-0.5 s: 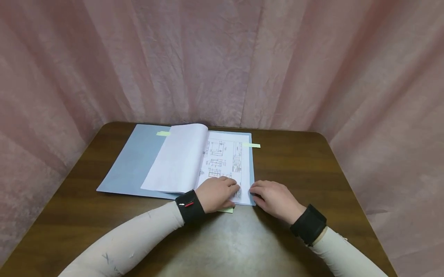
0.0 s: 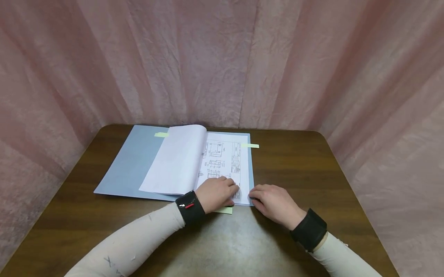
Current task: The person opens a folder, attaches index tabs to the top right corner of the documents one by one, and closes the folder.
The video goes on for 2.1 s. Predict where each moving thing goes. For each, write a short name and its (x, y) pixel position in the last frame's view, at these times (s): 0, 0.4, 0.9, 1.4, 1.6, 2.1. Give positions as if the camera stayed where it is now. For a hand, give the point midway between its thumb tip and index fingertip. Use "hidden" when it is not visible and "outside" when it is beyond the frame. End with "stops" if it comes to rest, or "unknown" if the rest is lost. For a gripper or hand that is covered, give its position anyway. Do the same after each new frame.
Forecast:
left hand: (234, 196) (233, 196) (232, 191) (231, 189) (231, 189) (227, 181)

